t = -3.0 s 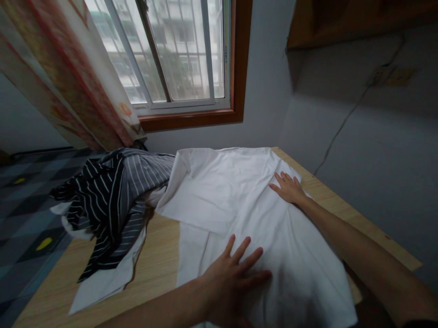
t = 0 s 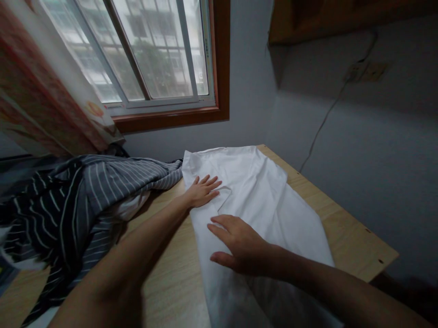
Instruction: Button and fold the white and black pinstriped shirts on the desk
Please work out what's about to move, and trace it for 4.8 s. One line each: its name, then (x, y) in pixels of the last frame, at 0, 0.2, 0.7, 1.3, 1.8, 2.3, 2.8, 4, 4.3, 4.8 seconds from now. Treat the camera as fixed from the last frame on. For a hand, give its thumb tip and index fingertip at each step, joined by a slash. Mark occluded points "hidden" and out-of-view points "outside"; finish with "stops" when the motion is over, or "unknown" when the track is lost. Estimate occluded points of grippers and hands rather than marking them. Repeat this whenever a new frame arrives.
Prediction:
white collared shirt: (252, 214) (252, 214) (252, 214) (252, 214) (252, 214) (244, 214) (239, 213) (217, 231) (219, 217) (222, 227)
left hand: (218, 192)/(222, 182) (215, 186)/(220, 181) (211, 172)/(209, 163) (227, 186)/(225, 174) (221, 205)/(224, 188) (283, 268)/(291, 246) (321, 295)/(335, 303) (252, 325)/(257, 313) (250, 286)/(256, 236) (226, 327)/outside
right hand: (213, 270)/(208, 241) (195, 309)/(196, 248) (200, 308)/(198, 287) (220, 287)/(214, 251) (277, 242)/(273, 219) unknown

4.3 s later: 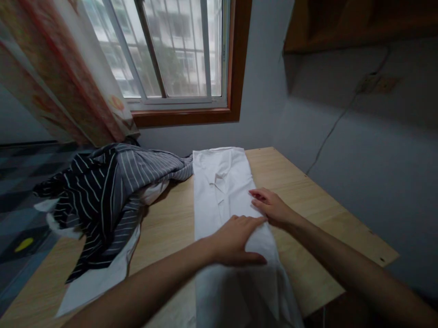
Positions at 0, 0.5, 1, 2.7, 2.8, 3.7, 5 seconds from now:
white collared shirt: (231, 208) (233, 217) (230, 214) (237, 227) (237, 227) (235, 219) (236, 234)
left hand: (261, 266)/(267, 224) (240, 296)/(235, 296) (274, 294)/(266, 287) (261, 327)/(253, 326) (261, 318)/(259, 309) outside/(271, 294) unknown
right hand: (253, 202)/(248, 194) (257, 205)/(253, 199) (223, 160)/(232, 155) (300, 302)/(283, 280) (278, 262)/(266, 252) (232, 175)/(236, 165) outside/(289, 325)

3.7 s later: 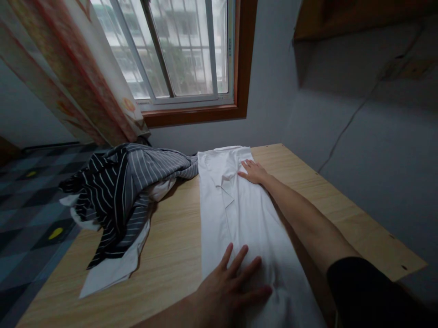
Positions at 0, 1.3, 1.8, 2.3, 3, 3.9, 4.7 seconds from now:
white collared shirt: (240, 217) (239, 232) (246, 207) (239, 198) (248, 200) stops
right hand: (237, 173)/(242, 163) outside/(290, 327) (280, 162)/(273, 162) (254, 161)/(253, 162) (257, 139)/(258, 138) (261, 178)/(267, 170) (258, 183)/(262, 173)

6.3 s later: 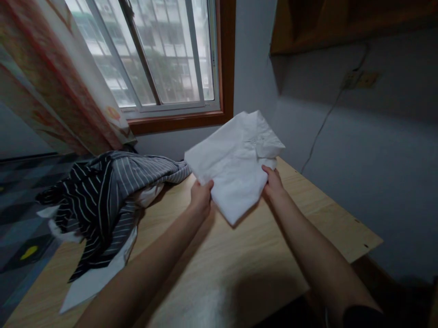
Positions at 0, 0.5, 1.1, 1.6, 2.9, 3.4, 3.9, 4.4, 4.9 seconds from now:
white collared shirt: (235, 164) (237, 192) (239, 186) (260, 164) (250, 162) stops
black pinstriped shirt: (106, 196) (106, 196) (106, 196) (106, 196) (113, 198) (118, 185) (194, 221) (196, 213) (206, 211)
left hand: (215, 183)/(211, 174) (214, 200)/(214, 189) (237, 221)/(234, 202) (258, 197)/(254, 180) (108, 192)/(100, 192) (163, 173)/(170, 170) (201, 217)/(202, 204) (180, 213)/(184, 206) (167, 201)/(171, 205)
right hand: (261, 166)/(266, 162) (260, 175)/(267, 168) (252, 188)/(256, 179) (269, 178)/(269, 170) (257, 184)/(255, 178) (254, 186)/(252, 179) (229, 210)/(227, 193) (271, 176)/(269, 173) unknown

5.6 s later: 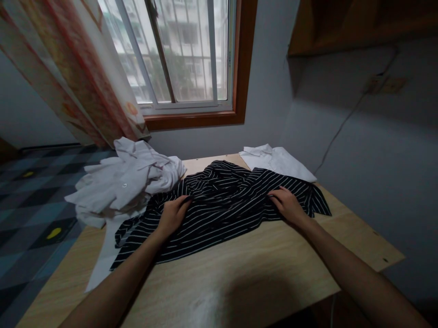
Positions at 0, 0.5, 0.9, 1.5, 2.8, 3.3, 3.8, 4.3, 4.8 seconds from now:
black pinstriped shirt: (219, 205) (224, 202) (228, 195) (264, 215) (243, 225) (240, 227) (244, 223) (231, 212) (230, 219)
left hand: (191, 200)/(194, 202) (209, 204)/(205, 190) (199, 205)/(206, 200) (205, 188)/(215, 193) (165, 223)/(181, 214) (187, 185)/(184, 179) (202, 179)/(205, 173) (187, 176)/(186, 159) (208, 218)/(214, 201)
right hand: (271, 196)/(266, 197) (280, 171)/(279, 171) (296, 211)/(286, 197) (289, 101)/(288, 92) (299, 194)/(286, 188) (291, 172)/(298, 169) (286, 174)/(280, 174) (257, 143)/(255, 133) (270, 194)/(271, 178)

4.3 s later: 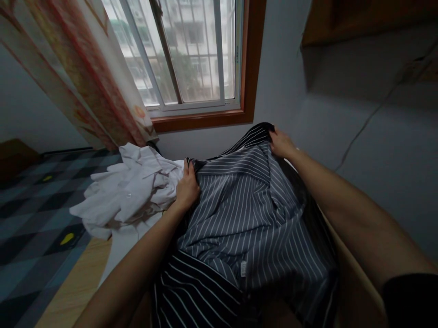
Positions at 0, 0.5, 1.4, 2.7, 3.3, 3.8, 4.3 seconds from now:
black pinstriped shirt: (243, 223) (243, 234) (233, 226) (238, 245) (242, 245) (236, 243) (240, 244)
left hand: (195, 183)/(193, 164) (219, 234)/(225, 213) unknown
right hand: (270, 146)/(268, 134) (287, 205)/(289, 186) (345, 225)/(340, 221) (256, 275)/(241, 254) outside (252, 179)/(255, 169) (252, 181)/(252, 173)

